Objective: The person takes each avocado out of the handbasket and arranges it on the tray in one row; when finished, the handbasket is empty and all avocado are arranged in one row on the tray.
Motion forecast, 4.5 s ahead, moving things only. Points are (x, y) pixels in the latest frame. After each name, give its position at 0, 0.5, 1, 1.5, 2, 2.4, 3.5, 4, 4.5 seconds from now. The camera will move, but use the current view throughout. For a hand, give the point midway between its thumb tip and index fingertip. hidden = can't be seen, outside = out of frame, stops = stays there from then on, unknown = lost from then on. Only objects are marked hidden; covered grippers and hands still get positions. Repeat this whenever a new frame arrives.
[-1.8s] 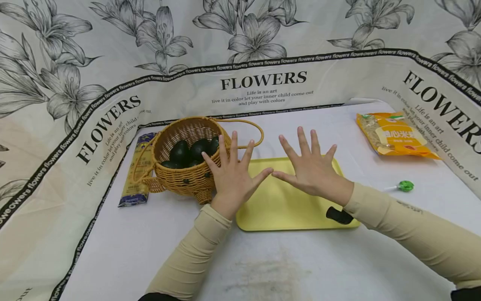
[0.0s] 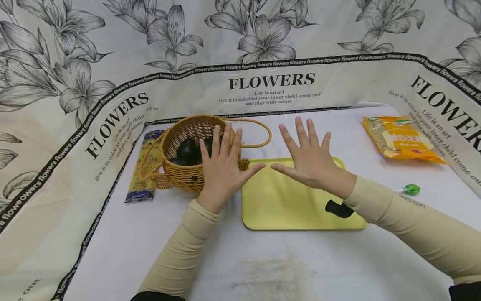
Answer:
left hand: (258, 146) (244, 145) (221, 143) (194, 136) (177, 135) (175, 137) unknown

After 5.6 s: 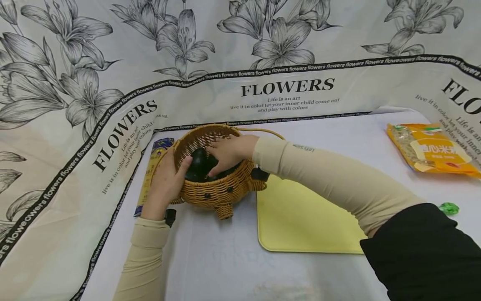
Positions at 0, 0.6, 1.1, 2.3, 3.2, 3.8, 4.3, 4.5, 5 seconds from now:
dark green avocado: hidden hidden hidden hidden (207, 142) (280, 124) (337, 143) (355, 156) (370, 179)
right hand: (215, 161) (220, 171) (220, 178) (225, 173) (218, 149) (281, 126) (336, 143) (351, 154) (368, 173)

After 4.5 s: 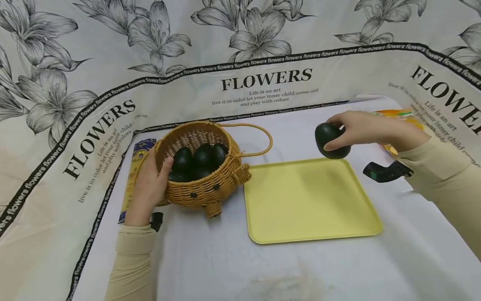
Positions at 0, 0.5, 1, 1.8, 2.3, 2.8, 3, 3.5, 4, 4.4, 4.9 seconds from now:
dark green avocado: (332, 140) (347, 161) (348, 169) (344, 168) (348, 167) stops
right hand: (329, 139) (345, 156) (346, 166) (345, 165) (337, 145) (277, 141) (256, 139) (217, 137) (204, 165) (206, 173) (208, 181)

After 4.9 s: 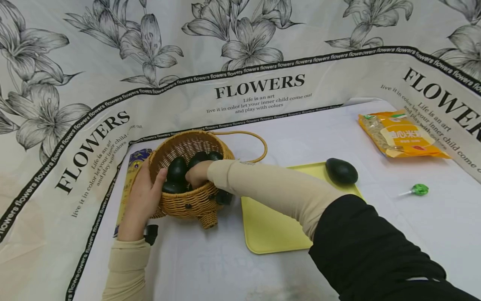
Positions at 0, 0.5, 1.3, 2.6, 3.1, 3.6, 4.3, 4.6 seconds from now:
dark green avocado: hidden (199, 169) (273, 139) (310, 173) (310, 172) (304, 171) (300, 173) (300, 173)
right hand: (203, 189) (191, 167) (274, 139) (308, 171) (308, 171) (300, 169) (296, 168) (296, 168)

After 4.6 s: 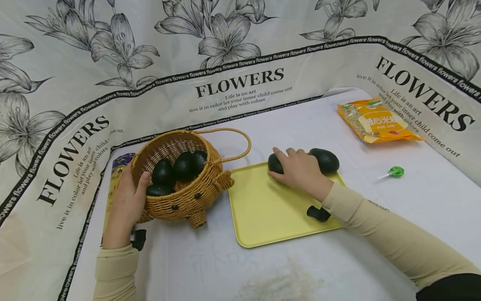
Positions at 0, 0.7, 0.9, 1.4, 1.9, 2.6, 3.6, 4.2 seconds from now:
right hand: (279, 161) (277, 158) (276, 155) (258, 130) (215, 128) (173, 143) (202, 137) (205, 137)

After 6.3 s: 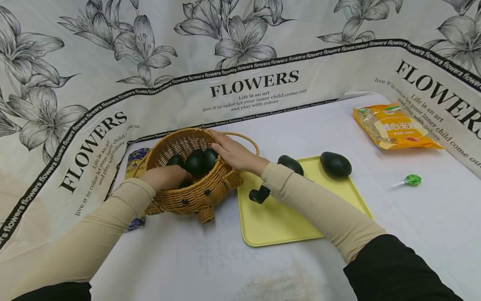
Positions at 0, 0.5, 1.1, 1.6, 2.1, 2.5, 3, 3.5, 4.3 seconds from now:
dark green avocado: (184, 181) (183, 178) (183, 172) (189, 164) (201, 160) (225, 160) (249, 166) (263, 178) (271, 189)
left hand: (198, 187) (197, 182) (193, 172) (197, 161) (212, 157) (235, 162) (258, 168) (273, 179) (281, 189)

